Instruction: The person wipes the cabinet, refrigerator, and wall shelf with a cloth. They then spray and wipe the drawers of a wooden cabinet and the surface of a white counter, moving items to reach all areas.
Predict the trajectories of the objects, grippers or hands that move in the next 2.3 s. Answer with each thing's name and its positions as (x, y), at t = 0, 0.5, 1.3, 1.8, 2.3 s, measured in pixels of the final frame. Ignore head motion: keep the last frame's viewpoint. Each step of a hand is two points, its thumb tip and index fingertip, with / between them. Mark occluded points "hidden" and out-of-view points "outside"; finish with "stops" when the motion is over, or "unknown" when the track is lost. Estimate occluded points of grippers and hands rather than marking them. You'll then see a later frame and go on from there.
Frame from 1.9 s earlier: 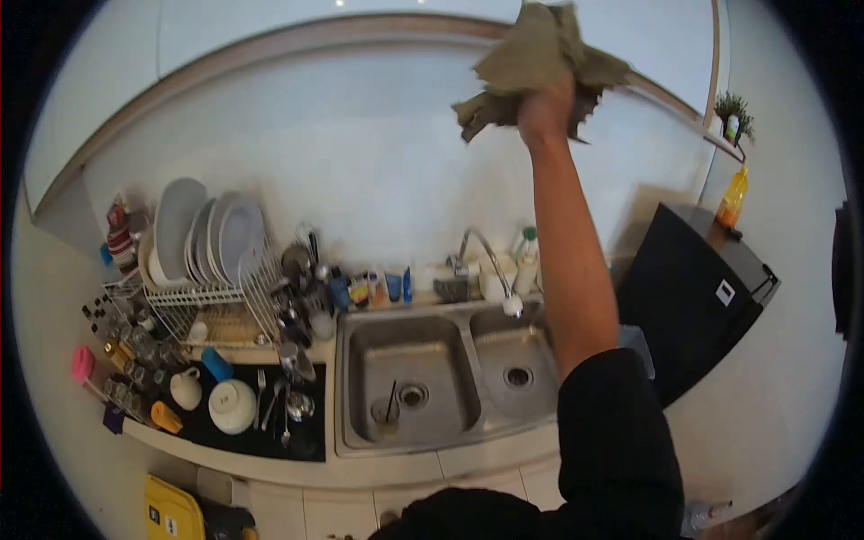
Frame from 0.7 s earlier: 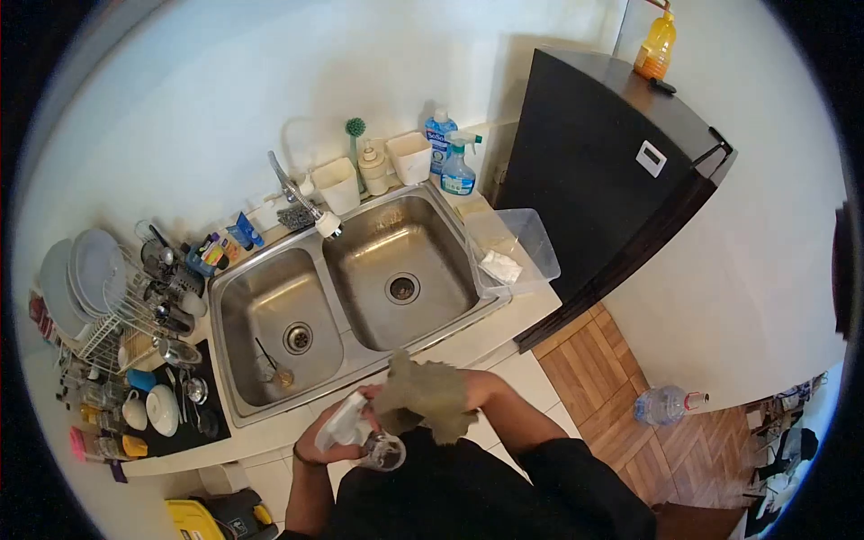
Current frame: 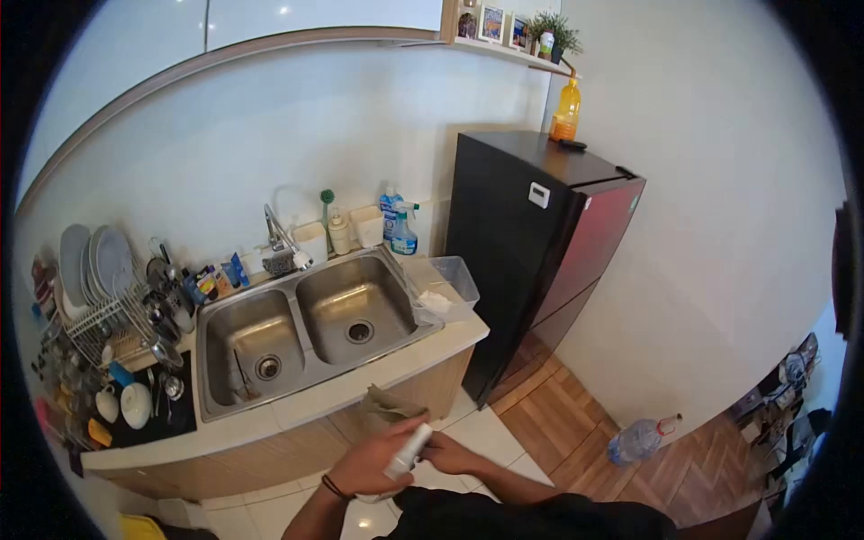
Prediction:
olive green cloth: (386, 412) (497, 383) (578, 203) (526, 78) hidden
clear spray bottle with white trigger: (402, 462) (520, 486) (507, 400) (437, 333) hidden
left hand: (411, 479)/(426, 430) (515, 482)/(513, 455) (531, 400)/(503, 384) (457, 329)/(440, 327) unknown
right hand: (409, 448)/(399, 441) (480, 388)/(474, 370) (569, 188)/(559, 173) (505, 55)/(510, 40) unknown

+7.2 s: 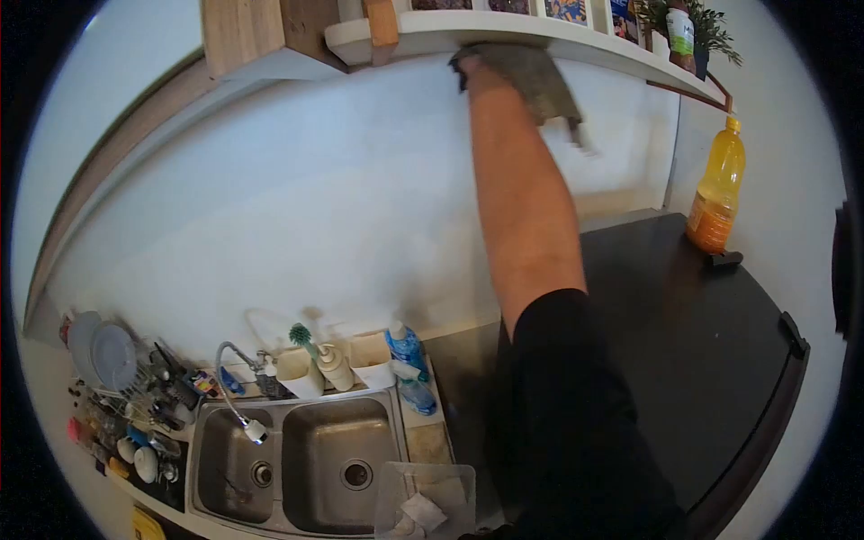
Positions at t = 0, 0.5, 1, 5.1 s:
olive green cloth: hidden (402, 102) (461, 109) hidden

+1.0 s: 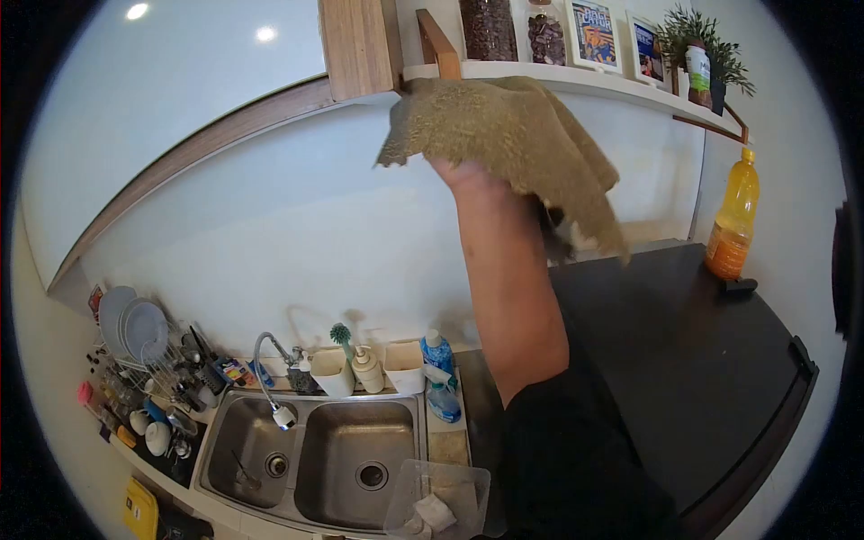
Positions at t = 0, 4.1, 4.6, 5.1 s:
olive green cloth: (506, 142) hidden outside hidden

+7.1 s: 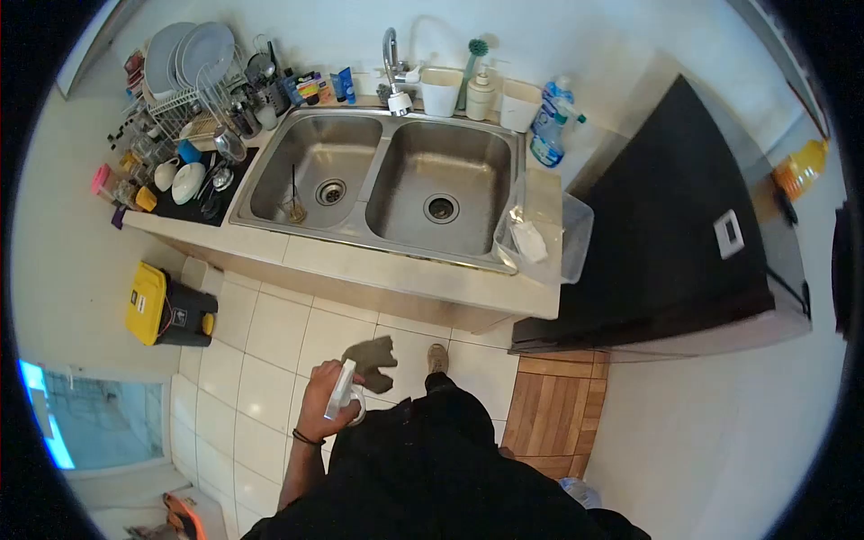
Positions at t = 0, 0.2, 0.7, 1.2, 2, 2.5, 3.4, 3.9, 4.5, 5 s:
olive green cloth: (371, 362) (380, 306) (363, 266) (306, 232) (341, 187) (386, 206) (566, 515) (625, 528) outside outside
clear spray bottle with white trigger: (344, 394) (354, 348) (337, 302) (279, 266) (291, 207) (330, 212) (560, 514) (638, 510) outside outside
clear plastic tub with white sponge: (543, 234) (543, 234) (510, 194) (443, 204) (442, 207) (442, 207) (442, 207) hidden hidden hidden
left hand: (357, 406)/(356, 383) (368, 360)/(367, 336) (347, 312)/(350, 285) (288, 278)/(295, 248) (296, 222)/(317, 200) (335, 227)/(360, 218) (545, 520)/(567, 524) (633, 511)/(638, 518) outside outside
right hand: (564, 409)/(555, 407) (597, 316)/(598, 312) (549, 215)/(551, 231) (468, 208)/(474, 219) (531, 125)/(473, 99) (568, 204)/(514, 151) (543, 522)/(562, 505) (606, 537)/(618, 525) outside outside

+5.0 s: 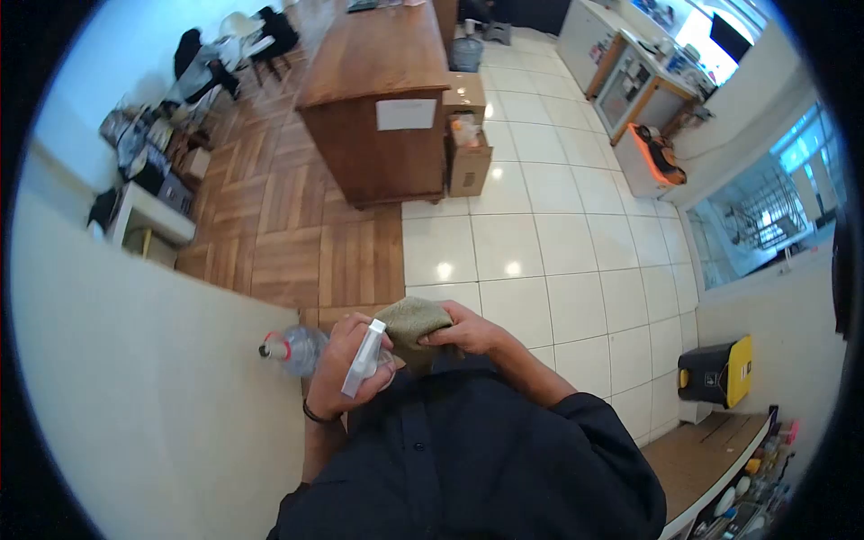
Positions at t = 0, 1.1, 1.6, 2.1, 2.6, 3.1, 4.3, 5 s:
olive green cloth: (412, 328) (622, 140) (592, 67) (528, 14) (508, 20) (507, 34) (523, 42) (485, 85)
clear spray bottle with white trigger: (367, 360) (556, 75) (546, 50) (524, 19) (515, 44) (510, 58) (522, 72) (499, 142)
left hand: (390, 368)/(385, 346) (563, 79)/(563, 73) (548, 50)/(544, 46) (526, 19)/(520, 17) (515, 43)/(509, 42) (503, 56)/(500, 57) (526, 71)/(516, 72) (482, 122)/(475, 129)
right hand: (421, 344)/(404, 327) (633, 136)/(628, 140) (594, 63)/(589, 66) (531, 10)/(525, 14) (503, 13)/(499, 18) (501, 27)/(497, 33) (517, 35)/(514, 41) (484, 78)/(478, 82)

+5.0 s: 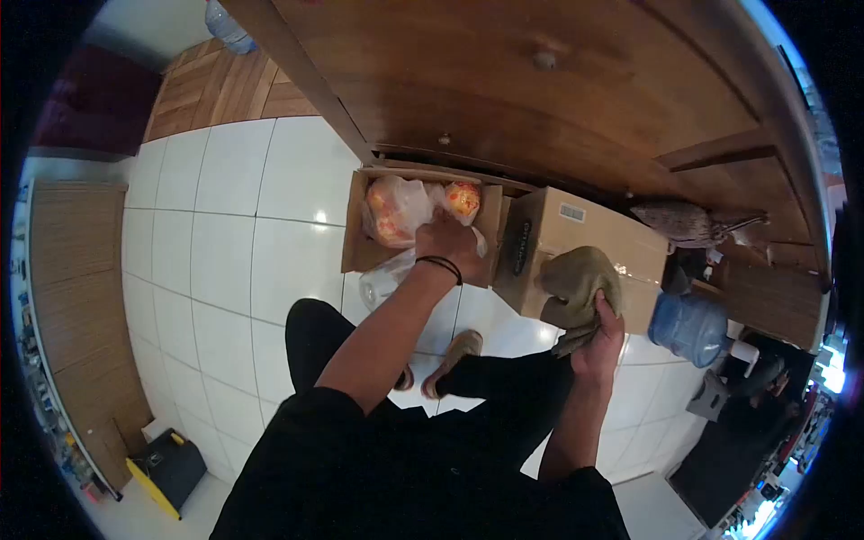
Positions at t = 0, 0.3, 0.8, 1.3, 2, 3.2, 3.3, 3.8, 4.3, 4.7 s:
olive green cloth: (581, 293) (611, 266) (603, 156) (699, 137) (718, 104) outside outside (782, 116) outside outside
clear spray bottle with white trigger: (389, 278) (389, 282) (424, 384) (431, 348) (445, 324) (456, 324) (454, 323) (453, 326) (462, 326) (454, 338)
left hand: (465, 255)/(451, 231) (460, 268)/(459, 237) (432, 386)/(457, 351) (440, 358)/(462, 322) (452, 332)/(468, 318) (459, 335)/(471, 317) (458, 331)/(470, 315) (456, 338)/(467, 321) (464, 337)/(475, 312) (462, 342)/(473, 320)
right hand: (604, 293)/(598, 276) (638, 271)/(635, 251) (579, 174)/(589, 147) (656, 131)/(697, 103) (684, 64)/(731, 79) outside unknown

